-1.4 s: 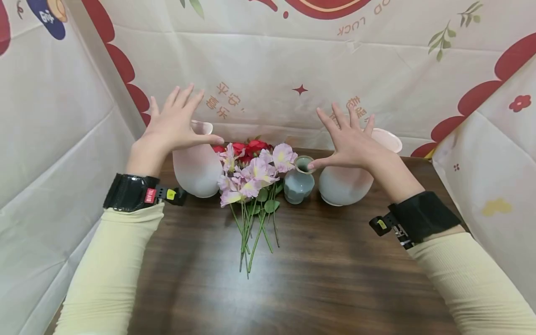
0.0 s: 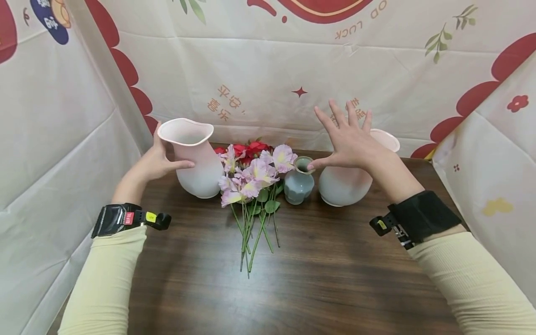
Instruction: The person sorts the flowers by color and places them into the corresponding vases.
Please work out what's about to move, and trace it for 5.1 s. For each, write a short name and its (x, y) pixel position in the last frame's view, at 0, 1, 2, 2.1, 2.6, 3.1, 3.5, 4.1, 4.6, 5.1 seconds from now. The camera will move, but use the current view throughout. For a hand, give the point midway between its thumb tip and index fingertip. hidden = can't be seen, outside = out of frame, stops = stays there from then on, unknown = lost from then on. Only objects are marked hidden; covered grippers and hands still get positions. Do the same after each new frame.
pink iris flower: (260, 171) (260, 171) (260, 171) (260, 171) (260, 171) (259, 172) (262, 167) (256, 128) (230, 34) (194, 14)
left hand: (189, 142) (198, 152) stops
right hand: (320, 137) (296, 141) (265, 181) (266, 185) (268, 199) (266, 202) (268, 200) (265, 165) (237, 91) (208, 69)

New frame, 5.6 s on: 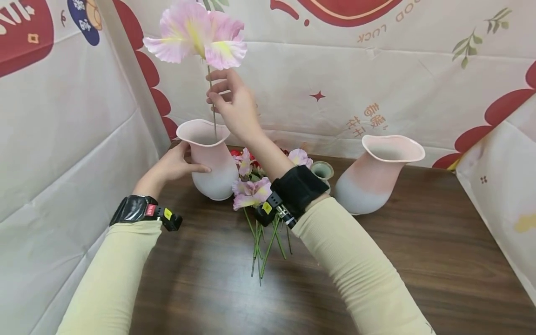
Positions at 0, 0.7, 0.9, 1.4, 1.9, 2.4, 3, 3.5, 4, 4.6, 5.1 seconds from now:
pink iris flower: (196, 37) (186, 80) (181, 118) (192, 127) stops
pink iris flower: (251, 193) (251, 193) (251, 193) (251, 193) (251, 193) (251, 193) (251, 193) (251, 193) (255, 195) (259, 188) (261, 158)
right hand: (217, 85) (213, 101) (219, 104) (239, 110) (255, 119) (272, 141) (285, 165) (284, 188) (273, 216) (272, 213) (271, 189)

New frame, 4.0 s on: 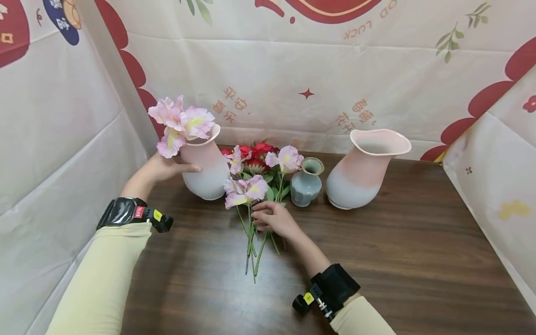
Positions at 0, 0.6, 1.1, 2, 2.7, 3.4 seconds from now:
pink iris flower: (245, 191) (249, 184) (250, 152) (245, 61) (232, 48) (185, 64)
right hand: (262, 211) (261, 208) (258, 182) (232, 91) (224, 72) (198, 95)

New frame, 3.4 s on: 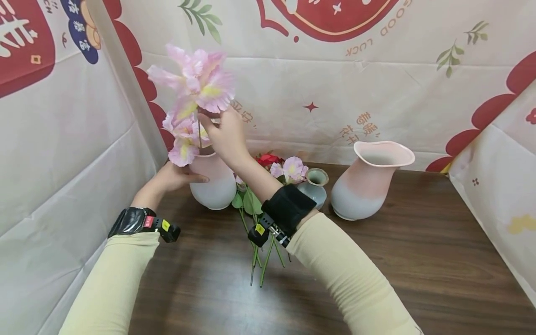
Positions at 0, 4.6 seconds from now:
pink iris flower: (194, 82) (198, 150)
right hand: (208, 112) (224, 128)

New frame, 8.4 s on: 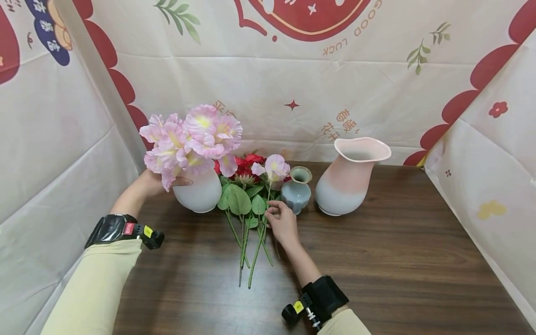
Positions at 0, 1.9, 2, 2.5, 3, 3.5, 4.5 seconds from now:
pink iris flower: (274, 168) (216, 85) (209, 70) (182, 55) (181, 68) (194, 93) (237, 125)
right hand: (275, 207) (212, 144) (206, 135) (194, 122) (197, 128) (204, 132) (228, 154)

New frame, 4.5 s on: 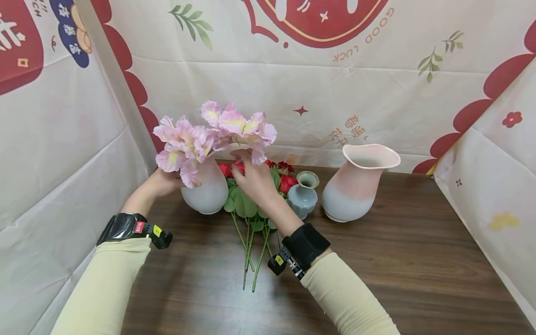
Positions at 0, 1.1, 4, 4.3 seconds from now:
pink iris flower: (250, 130) (228, 122) (231, 136) (231, 136)
right hand: (240, 160) (229, 138) (313, 192) (312, 192)

